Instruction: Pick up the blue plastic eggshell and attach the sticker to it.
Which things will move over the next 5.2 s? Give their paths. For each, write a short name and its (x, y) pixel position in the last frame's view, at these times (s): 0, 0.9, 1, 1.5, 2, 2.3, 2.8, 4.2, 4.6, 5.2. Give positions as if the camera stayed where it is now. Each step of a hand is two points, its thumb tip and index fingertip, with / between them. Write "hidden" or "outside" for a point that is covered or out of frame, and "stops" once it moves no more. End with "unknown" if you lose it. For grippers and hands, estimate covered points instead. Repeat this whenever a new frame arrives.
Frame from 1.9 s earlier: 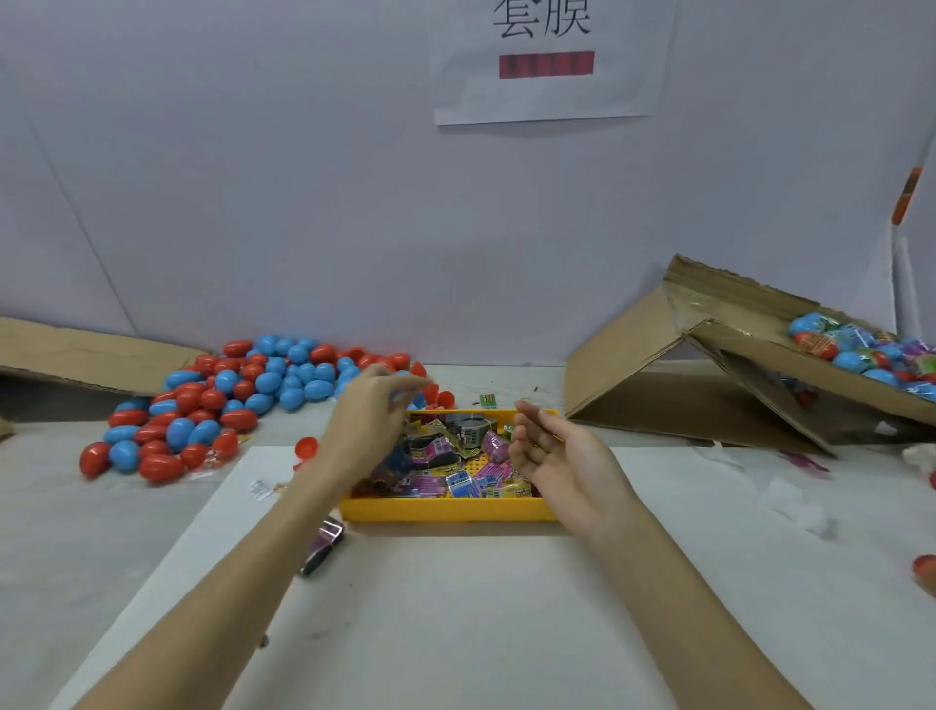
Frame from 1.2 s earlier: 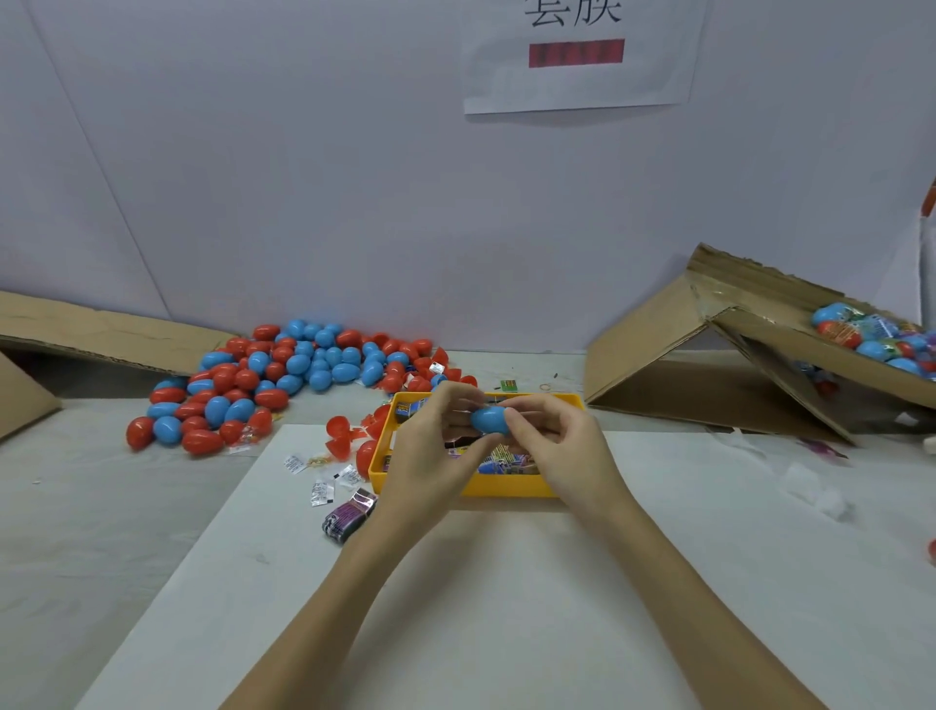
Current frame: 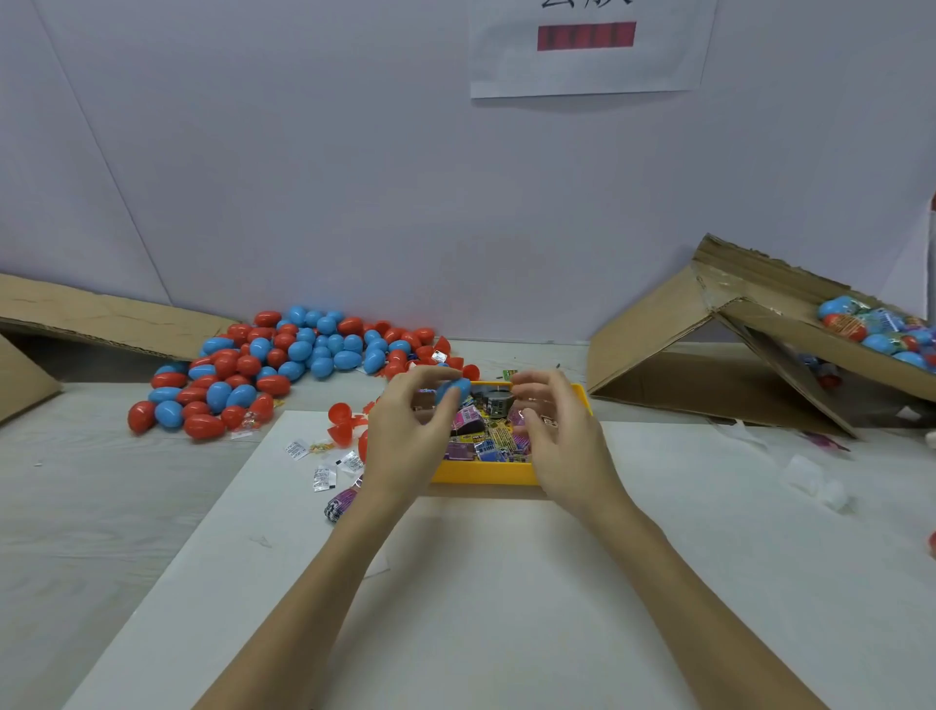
blue plastic egg: (453, 391) (437, 393) (437, 393) (463, 415) (460, 422) (464, 413) (478, 389) (495, 392) (496, 387) (494, 401)
blue printed sticker sleeve: hidden hidden hidden (502, 411) (492, 418) (503, 402) (509, 418) (508, 390) (506, 397) (497, 407)
left hand: (457, 385)/(455, 369) (444, 384)/(447, 368) (443, 384)/(446, 368) (471, 411)/(486, 392) (486, 420)/(486, 409) (487, 413)/(491, 400) (483, 403)/(492, 377) (502, 412)/(490, 362) (502, 405)/(498, 346) (484, 384)/(492, 368)
right hand: (528, 407)/(512, 386) (485, 423)/(483, 436) (491, 418)/(487, 425) (516, 411)/(516, 405) (503, 415)/(502, 403) (536, 385)/(515, 375) (518, 417)/(507, 410) (515, 397)/(517, 378) (513, 390)/(497, 385) (498, 390)/(475, 399)

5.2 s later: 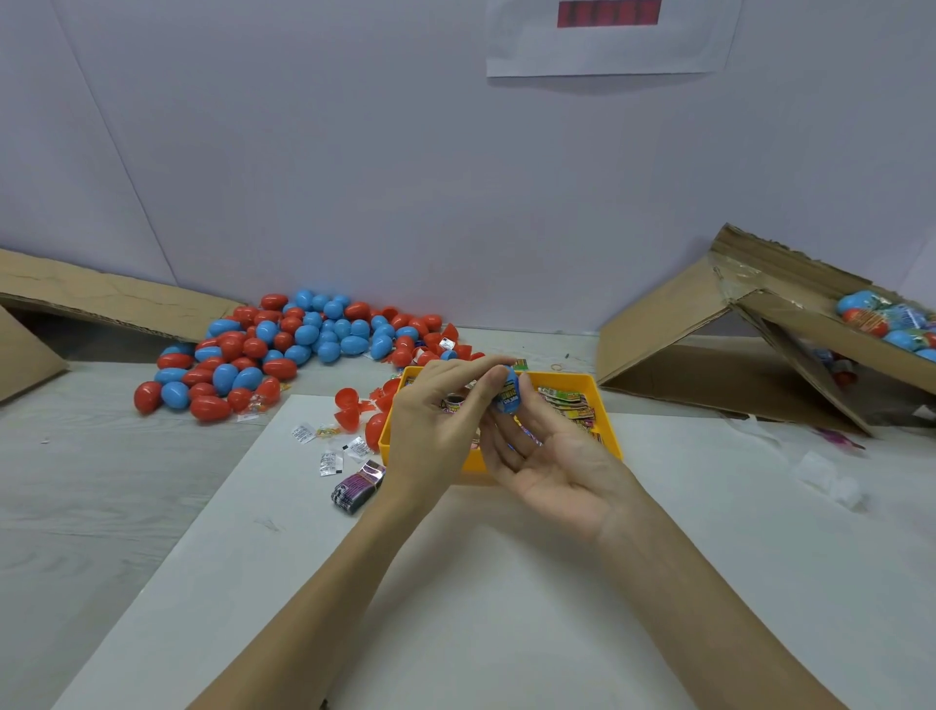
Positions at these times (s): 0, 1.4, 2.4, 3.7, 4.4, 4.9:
left hand: (496, 372)/(505, 355) (490, 367)/(506, 360) (492, 375)/(506, 354) (505, 383)/(519, 360) (490, 375)/(505, 360) (500, 393)/(498, 391)

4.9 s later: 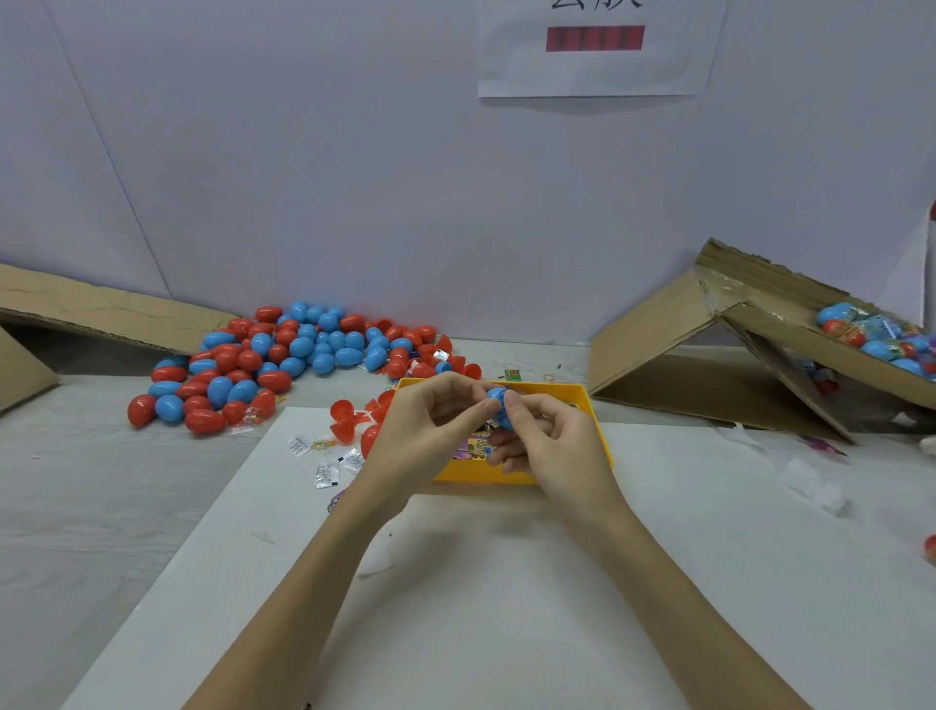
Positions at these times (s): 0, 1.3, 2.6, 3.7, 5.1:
blue plastic egg: (374, 359) (374, 359) hidden (507, 411) (474, 400)
left hand: (494, 404)/(491, 402) (485, 400)/(498, 377) (399, 343)/(391, 350) (514, 426)/(511, 384) (474, 401)/(472, 375)
right hand: (509, 393)/(493, 400) (513, 407)/(496, 406) (567, 384)/(543, 379) (513, 408)/(508, 391) (506, 443)/(504, 434)

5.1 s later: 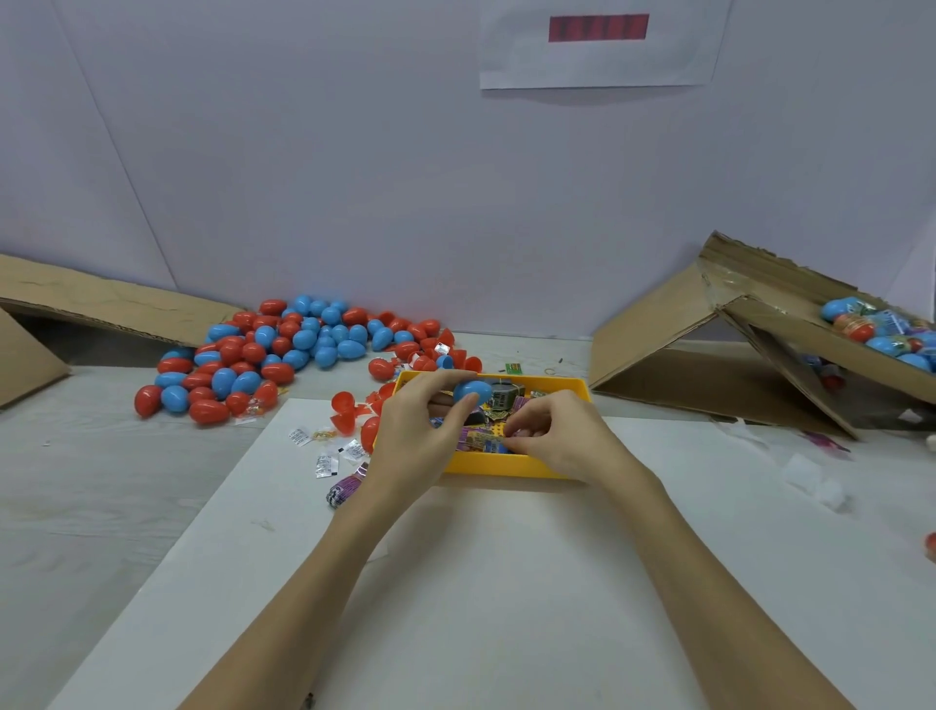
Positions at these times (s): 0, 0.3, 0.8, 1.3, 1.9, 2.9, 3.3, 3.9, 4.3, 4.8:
blue plastic egg: (472, 392) (472, 392) (492, 404) (488, 394) (491, 395) (492, 377) (496, 391) (505, 397) stops
blue printed sticker sleeve: (500, 438) (508, 414) (516, 399) (503, 390) (503, 386) (502, 392) (499, 399) (508, 403) stops
left hand: (472, 394)/(471, 368) (472, 393)/(470, 369) (492, 401)/(490, 382) (487, 400)/(475, 368) (496, 409)/(480, 365) (493, 385)/(493, 344) (487, 384)/(500, 361) (497, 390)/(506, 367) (494, 413)/(500, 373) (502, 422)/(497, 390)
right hand: (504, 436)/(503, 427) (515, 402)/(516, 402) (529, 382)/(522, 388) (517, 392)/(514, 384) (514, 389)/(511, 378) (509, 377)/(482, 381) (501, 384)/(476, 395) (509, 381)/(486, 391) (484, 397)/(480, 402) (481, 400)/(504, 393)

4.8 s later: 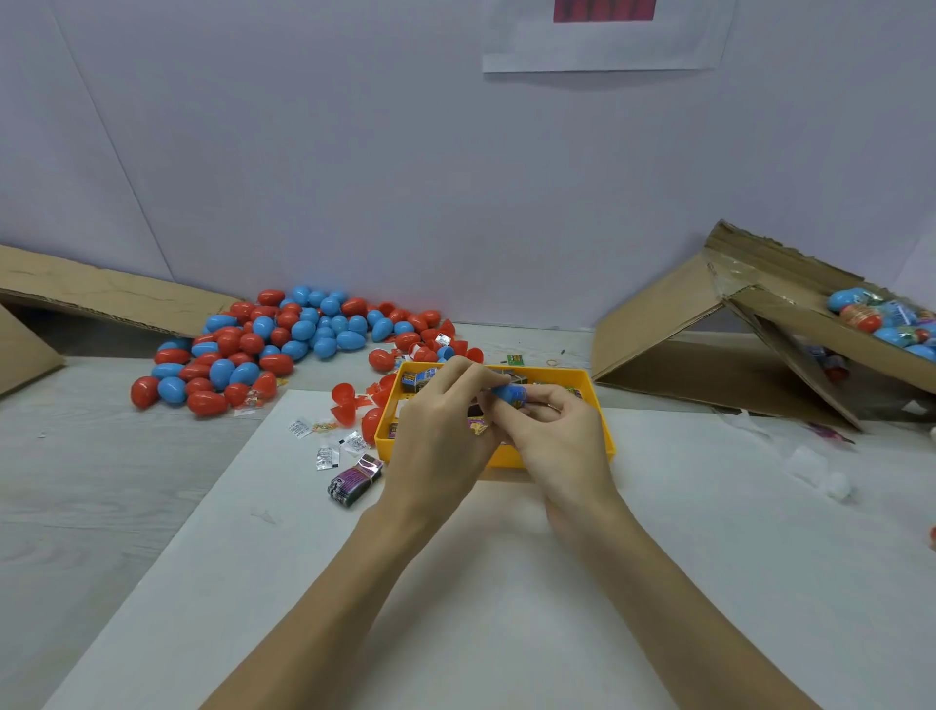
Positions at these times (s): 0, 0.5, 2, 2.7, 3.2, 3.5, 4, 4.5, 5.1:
blue plastic egg: (507, 394) (495, 391) (837, 284) stops
blue printed sticker sleeve: (512, 394) (491, 392) (846, 281) stops
blue plastic egg: (350, 340) (350, 340) hidden (504, 400) (504, 392) (516, 399) (448, 371) (449, 371) (455, 383)
pink printed sticker sleeve: hidden hidden hidden hidden hidden hidden (511, 423) (505, 420) (490, 404)
left hand: (506, 414)/(501, 381) (505, 406)/(494, 380) (353, 356)/(353, 342) (509, 417)/(499, 386) (512, 399)/(509, 377) (504, 403)/(516, 373) (453, 372)/(448, 351) (451, 374)/(468, 358) (487, 375)/(481, 403)
right hand: (484, 392)/(507, 384) (487, 383)/(499, 384) (567, 381)/(546, 368) (526, 403)/(512, 375) (528, 384)/(517, 387) (536, 377)/(522, 400) (508, 412)/(495, 408) (510, 401)/(502, 418) (498, 406)/(497, 388)

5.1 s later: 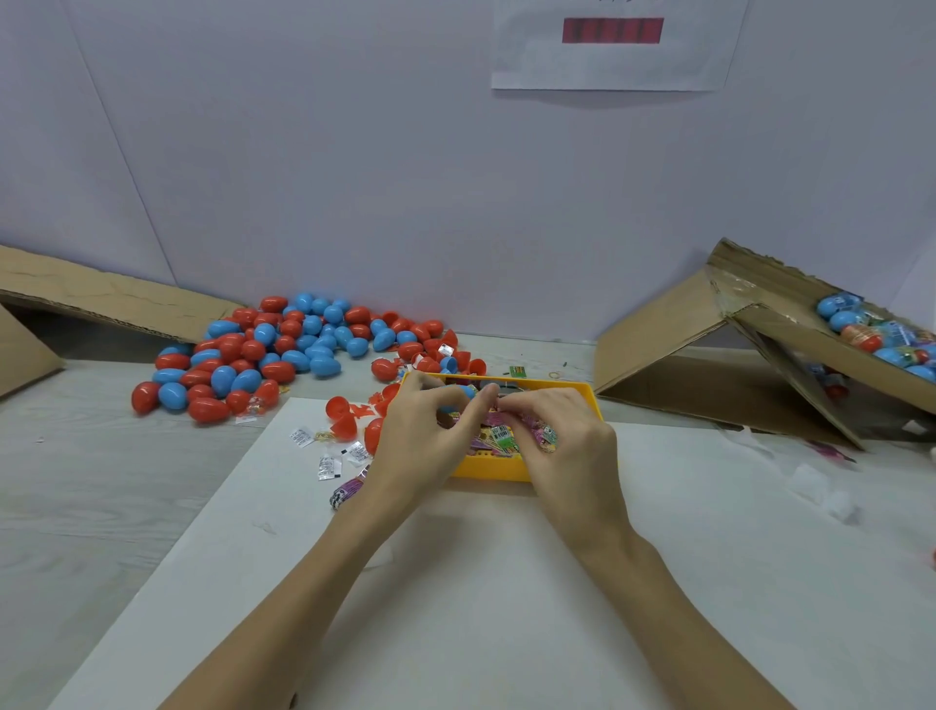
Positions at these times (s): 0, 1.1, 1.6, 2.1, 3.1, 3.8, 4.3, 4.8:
blue plastic egg: (462, 395) (498, 406) (510, 421) (504, 417) (506, 408) (505, 405) (507, 393) (506, 393)
pink printed sticker sleeve: (496, 417) (533, 412) (537, 415) (533, 415) (527, 406) (521, 398) (524, 402) (513, 407)
left hand: (493, 388)/(486, 416) (500, 417)/(509, 392) (516, 432)/(510, 406) (515, 427)/(506, 401) (507, 415)/(502, 387) (505, 415)/(507, 385) (509, 402)/(512, 348) (498, 395)/(511, 367)
right hand: (504, 419)/(503, 401) (546, 392)/(547, 408) (550, 392)/(551, 416) (543, 397)/(537, 407) (540, 396)/(532, 398) (525, 405)/(527, 391) (528, 396)/(505, 391) (518, 396)/(497, 396)

